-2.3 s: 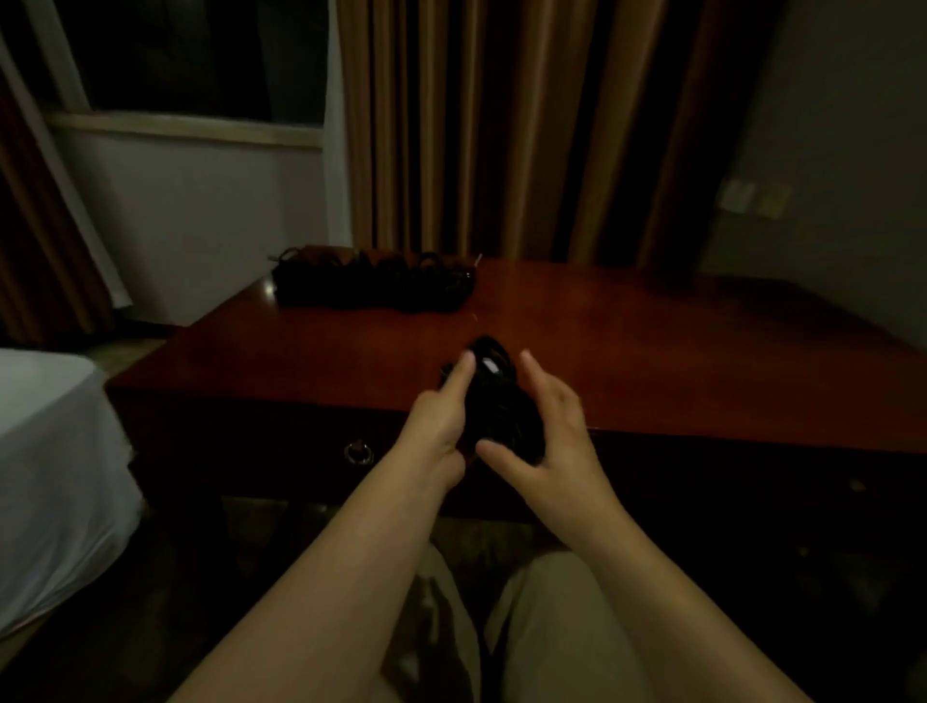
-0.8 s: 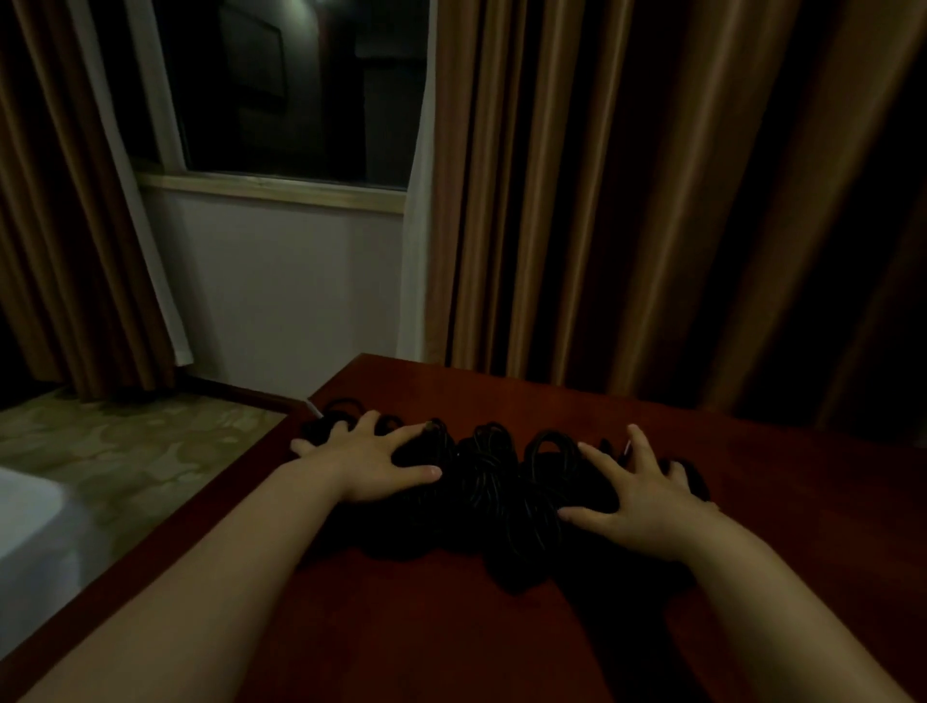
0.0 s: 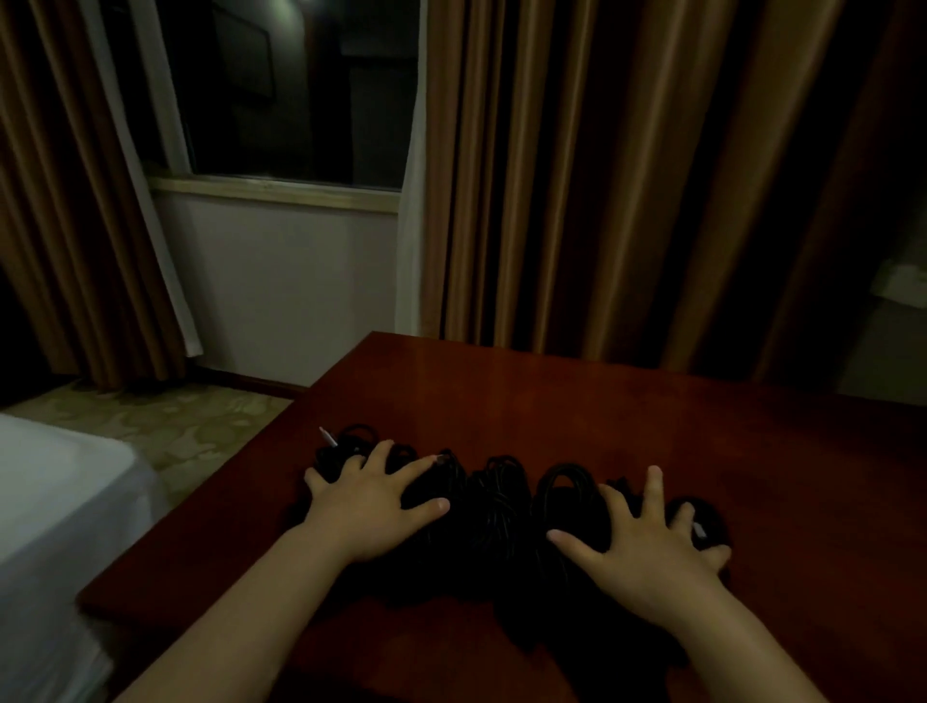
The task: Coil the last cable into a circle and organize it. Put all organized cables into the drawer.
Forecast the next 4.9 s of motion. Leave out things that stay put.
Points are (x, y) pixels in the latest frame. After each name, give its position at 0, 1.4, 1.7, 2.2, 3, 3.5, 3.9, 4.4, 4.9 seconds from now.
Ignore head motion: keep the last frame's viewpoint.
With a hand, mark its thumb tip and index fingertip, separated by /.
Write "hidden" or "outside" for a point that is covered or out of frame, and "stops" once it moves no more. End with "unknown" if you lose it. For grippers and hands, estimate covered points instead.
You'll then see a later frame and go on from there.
coiled black cable: (336, 467) (293, 534) (293, 534) (309, 497) outside outside outside hidden hidden
coiled black cable: (394, 493) (375, 515) (375, 515) (375, 515) (381, 494) (249, 601) outside outside hidden
coiled black cable: (623, 529) (621, 553) stops
coiled black cable: (692, 544) (698, 576) stops
left hand: (445, 499)/(433, 450) outside outside (289, 471)/(264, 461) outside/(144, 617) outside/(157, 645) outside/(138, 675) (286, 589)/(298, 552) (448, 513)/(388, 460)
right hand: (548, 526)/(598, 478) outside outside outside (324, 504)/(355, 450) (200, 624)/(202, 567) outside outside (484, 565)/(478, 525)

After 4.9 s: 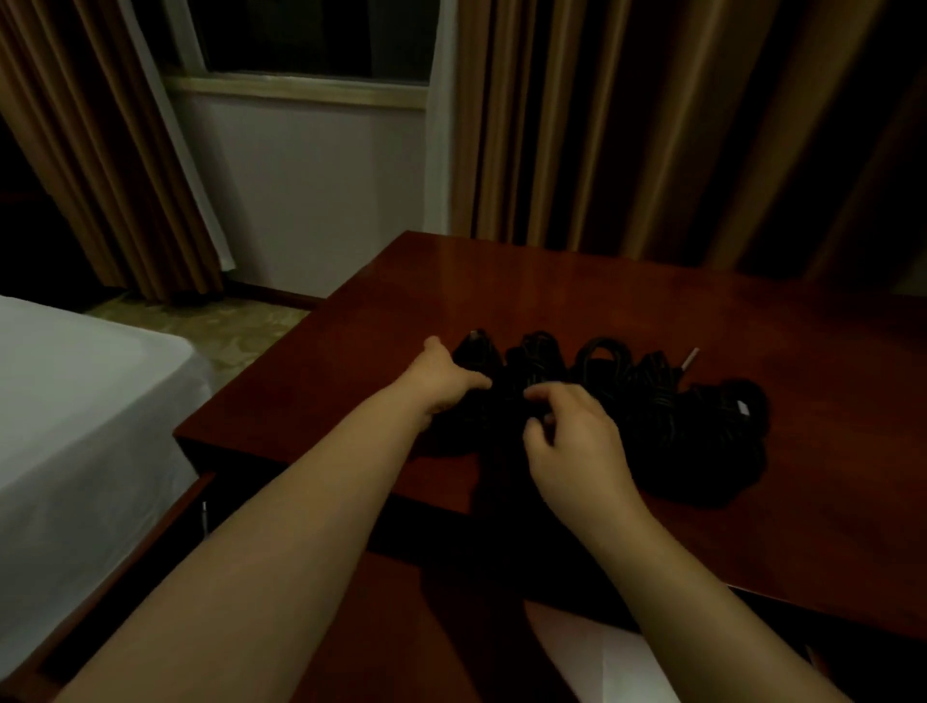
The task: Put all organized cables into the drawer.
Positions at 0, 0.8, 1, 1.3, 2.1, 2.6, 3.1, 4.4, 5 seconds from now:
coiled black cable: (475, 374) (391, 550) (336, 610) (290, 612) (301, 640) stops
coiled black cable: (537, 370) (502, 415) (499, 431) (477, 521) (371, 673) stops
coiled black cable: (603, 380) (603, 380) (603, 380) (603, 380) (603, 380) (590, 406) (604, 541) (464, 693) (477, 691)
left hand: (492, 375)/(434, 333) (399, 604)/(419, 481) (339, 654)/(366, 518) (336, 625)/(353, 506) (418, 512)/(431, 466) (602, 373)/(542, 341) (583, 551)/(594, 484) outside/(498, 574) outside/(490, 582)
right hand: (529, 406)/(522, 377) (482, 417)/(508, 385) (481, 431)/(513, 398) (443, 517)/(491, 519) (380, 661)/(379, 656) (556, 559)/(560, 585) (583, 549)/(593, 472) outside/(457, 605) (666, 434)/(653, 410)

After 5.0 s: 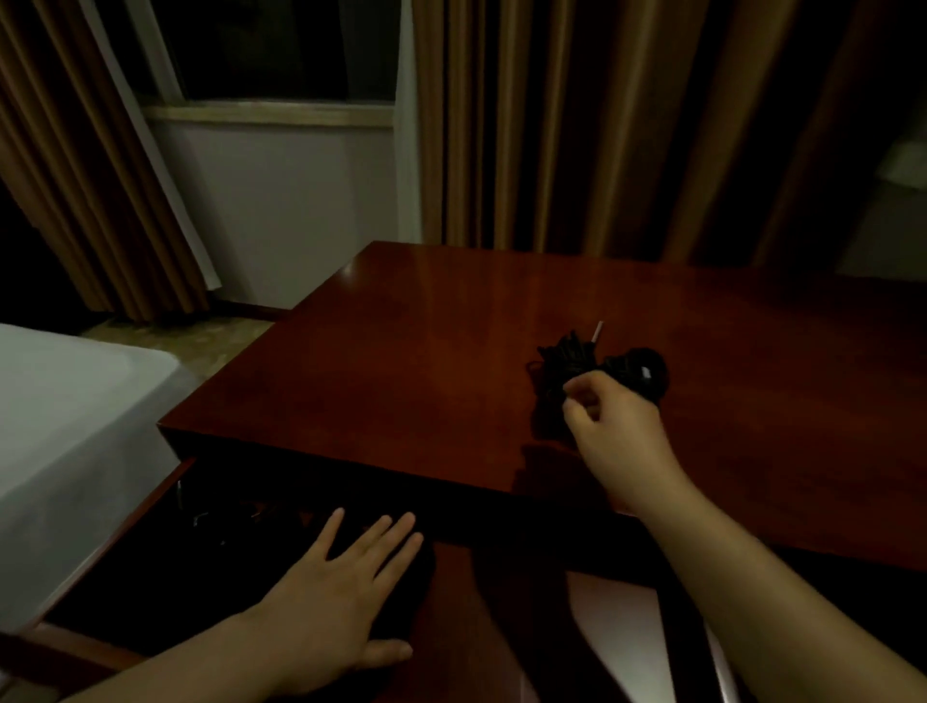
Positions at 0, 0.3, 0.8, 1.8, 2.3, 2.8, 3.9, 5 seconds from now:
coiled black cable: (398, 587) (371, 616) stops
coiled black cable: (566, 374) (563, 373) (451, 615) (441, 616) (393, 673) stops
coiled black cable: (637, 380) (637, 380) (637, 380) (637, 380) (548, 493) (524, 632) (501, 663) (501, 663)
left hand: (416, 656)/(430, 526) (457, 513)/(446, 464) (453, 546)/(498, 534) (443, 675)/(488, 541) (304, 461)/(322, 443) (277, 520)/(255, 469) (353, 588)/(366, 494) outside/(232, 638)
right hand: (563, 390)/(558, 373) (532, 390)/(552, 350) (439, 608)/(449, 562) (547, 454)/(542, 404) (529, 527)/(523, 416) (479, 648)/(545, 545) (374, 664)/(410, 602) outside/(548, 683)

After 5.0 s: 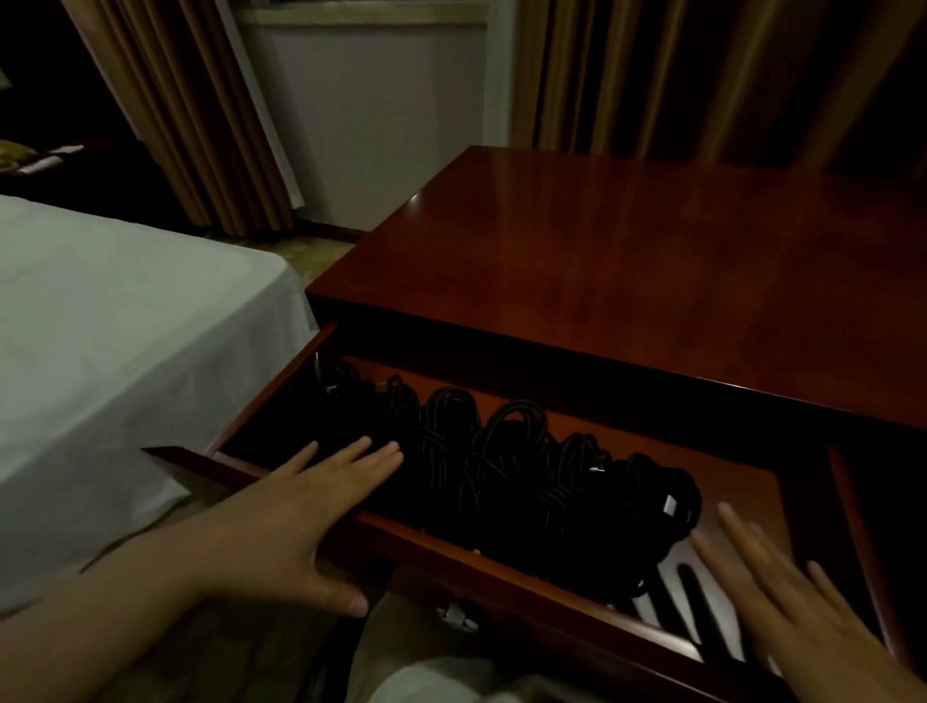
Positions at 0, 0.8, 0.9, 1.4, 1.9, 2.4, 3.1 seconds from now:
wooden drawer with ring pull: (478, 551) (481, 528) (487, 514) (502, 460) (517, 427) (527, 402) (534, 387)
left hand: (377, 611)/(406, 445) (380, 495)/(331, 368) (387, 478)/(332, 362) (427, 415)/(419, 291) (450, 375)/(462, 285) (477, 328)/(444, 315) (469, 302)/(461, 297)
right hand: (678, 659)/(674, 523) (721, 640)/(728, 479) (723, 628)/(727, 466) (731, 529)/(749, 370) (725, 441)/(745, 334) (709, 418)/(746, 369) (704, 380)/(725, 327)

